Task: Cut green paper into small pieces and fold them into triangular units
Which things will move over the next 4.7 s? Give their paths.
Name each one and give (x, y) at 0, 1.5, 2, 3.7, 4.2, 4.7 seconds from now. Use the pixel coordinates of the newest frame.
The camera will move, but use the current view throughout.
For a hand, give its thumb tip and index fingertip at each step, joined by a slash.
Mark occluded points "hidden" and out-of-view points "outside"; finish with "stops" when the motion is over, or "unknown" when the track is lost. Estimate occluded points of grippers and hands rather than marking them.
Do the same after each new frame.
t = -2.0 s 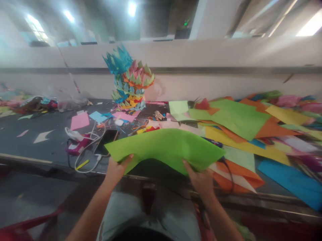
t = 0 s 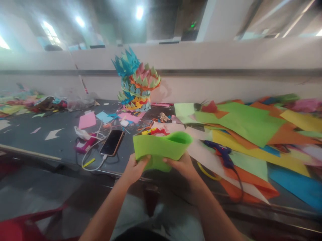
green paper sheet: (161, 150) (161, 149) (159, 151) (156, 209) (163, 232) (118, 198)
left hand: (150, 154)/(153, 152) (154, 157)/(155, 153) (154, 159)/(154, 153) (149, 212)/(148, 227) (160, 221)/(158, 211) (111, 168)/(110, 163)
right hand: (163, 159)/(163, 146) (163, 156)/(164, 149) (170, 158)/(168, 153) (176, 223)/outside (176, 227)/(181, 235) (220, 190)/(214, 197)

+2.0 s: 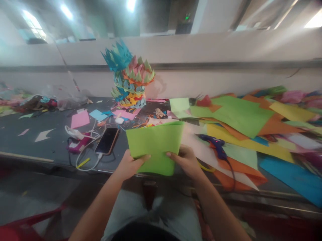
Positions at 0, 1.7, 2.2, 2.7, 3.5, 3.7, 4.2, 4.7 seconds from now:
green paper sheet: (155, 147) (152, 206) (160, 228) (114, 198) (154, 176) (157, 175) (154, 181) (153, 158)
red and pink spiked paper ring: (164, 141) (164, 141) (164, 141) (164, 141) (164, 141) (164, 141) (164, 141) (159, 131)
left hand: (149, 155)/(150, 150) (144, 210)/(144, 225) (156, 218)/(154, 207) (105, 168)/(104, 163) (136, 161)/(138, 154) (137, 157)/(137, 154) (130, 170)/(129, 163) (135, 161)/(140, 159)
right hand: (166, 154)/(164, 149) (172, 217)/(180, 234) (172, 222)/(178, 229) (215, 183)/(209, 189) (169, 169)/(162, 165) (170, 170)/(164, 166) (173, 167)/(170, 163) (165, 144)/(159, 143)

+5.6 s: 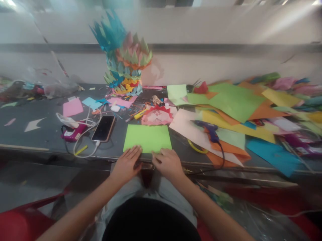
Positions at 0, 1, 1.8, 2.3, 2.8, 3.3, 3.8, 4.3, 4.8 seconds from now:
green paper sheet: (147, 139) (150, 143) (162, 144) (158, 143) stops
left hand: (140, 162)/(142, 149) (157, 163)/(161, 156) (145, 150)/(143, 145) (143, 146)/(144, 140) (145, 140)/(146, 135) (144, 140)/(144, 135) (144, 141)/(143, 136) (145, 145)/(147, 138) unknown
right hand: (156, 155)/(153, 154) (177, 162)/(172, 164) (174, 145)/(173, 151) (168, 140)/(171, 144) (168, 140)/(170, 144) (168, 140)/(171, 142) (168, 140)/(171, 142) (167, 140)/(170, 141) (167, 144)/(172, 137)

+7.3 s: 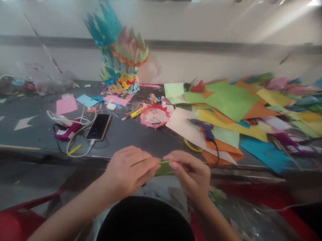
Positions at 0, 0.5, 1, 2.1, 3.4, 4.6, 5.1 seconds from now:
green paper sheet: (164, 169) (162, 173) (156, 175) (151, 198) (152, 170) (142, 144) (141, 153)
clear plastic ruler: hidden hidden hidden hidden hidden (166, 148) (153, 142)
left hand: (155, 166)/(160, 165) (156, 166)/(158, 161) (155, 167)/(148, 168) (158, 176)/(154, 184) (145, 148)/(143, 155) (157, 159)/(153, 144) (150, 160)/(152, 158)
right hand: (169, 160)/(165, 160) (179, 156)/(175, 158) (163, 164)/(160, 173) (154, 177)/(158, 188) (160, 158)/(163, 173) (182, 166)/(173, 157) (171, 148)/(158, 146)

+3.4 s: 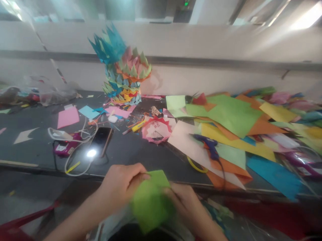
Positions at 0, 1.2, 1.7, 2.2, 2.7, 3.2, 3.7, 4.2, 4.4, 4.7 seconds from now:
green paper sheet: (152, 200) (142, 162) (141, 173) (143, 173) stops
clear plastic ruler: hidden (167, 165) (154, 160) (149, 158) (149, 161) (148, 159) (148, 160) (150, 160) stops
dusky pink pen: (131, 128) (131, 128) (131, 128) (131, 128) (131, 128) (131, 128) (131, 128) (121, 123) (123, 122) (127, 136)
left hand: (145, 175)/(143, 182) (158, 182)/(154, 162) (150, 182)/(152, 179) (147, 172)/(150, 164) (150, 173)/(152, 163) (150, 173)/(150, 162) (156, 176)/(150, 163) (153, 175)/(150, 163) stops
right hand: (162, 187)/(165, 203) (184, 189)/(174, 177) (173, 168)/(159, 165) (156, 163)/(150, 160) (157, 164)/(153, 161) (158, 163)/(150, 160) (138, 142)/(136, 141) (116, 123)/(115, 122) (117, 123)/(119, 124) (128, 135)/(123, 124)

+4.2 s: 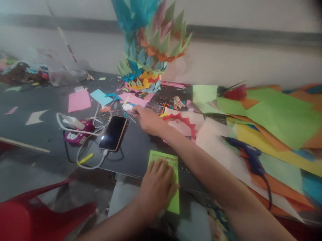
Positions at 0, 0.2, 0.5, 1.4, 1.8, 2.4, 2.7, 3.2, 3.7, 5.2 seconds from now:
dusky pink pen: (141, 115) (145, 116) (148, 133) (221, 167) (195, 174) (195, 175) (195, 176) (195, 173) (172, 148) (183, 151)
left hand: (177, 184)/(173, 168) (175, 183)/(173, 168) (175, 181)/(173, 168) (178, 179)/(174, 167) (170, 175)/(174, 167) stops
right hand: (136, 115)/(134, 114) (139, 117)/(140, 117) (150, 133)/(143, 118) (199, 155)/(192, 152) (181, 169)/(182, 165) (181, 169)/(181, 165) (181, 168)/(181, 165) (182, 166)/(179, 161) (161, 151)/(160, 153) (174, 153)/(174, 156)

